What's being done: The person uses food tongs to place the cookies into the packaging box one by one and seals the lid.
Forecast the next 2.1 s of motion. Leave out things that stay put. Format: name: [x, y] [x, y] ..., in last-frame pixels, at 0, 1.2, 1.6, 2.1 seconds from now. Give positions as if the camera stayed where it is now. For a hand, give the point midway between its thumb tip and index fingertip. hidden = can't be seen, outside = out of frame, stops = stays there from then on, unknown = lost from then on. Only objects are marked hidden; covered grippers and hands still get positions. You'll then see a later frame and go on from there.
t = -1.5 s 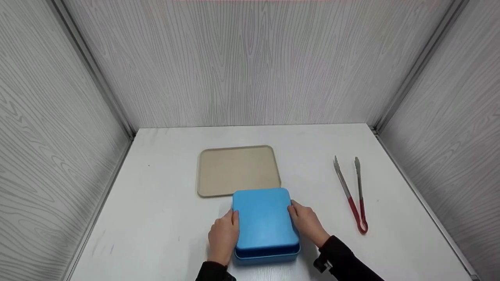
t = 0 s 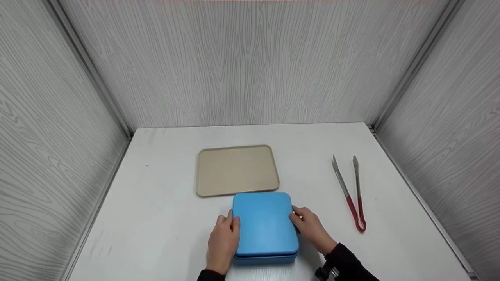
left hand: [231, 211] [235, 206] [252, 207] [254, 210]
right hand: [287, 207] [287, 200] [269, 208] [262, 216]

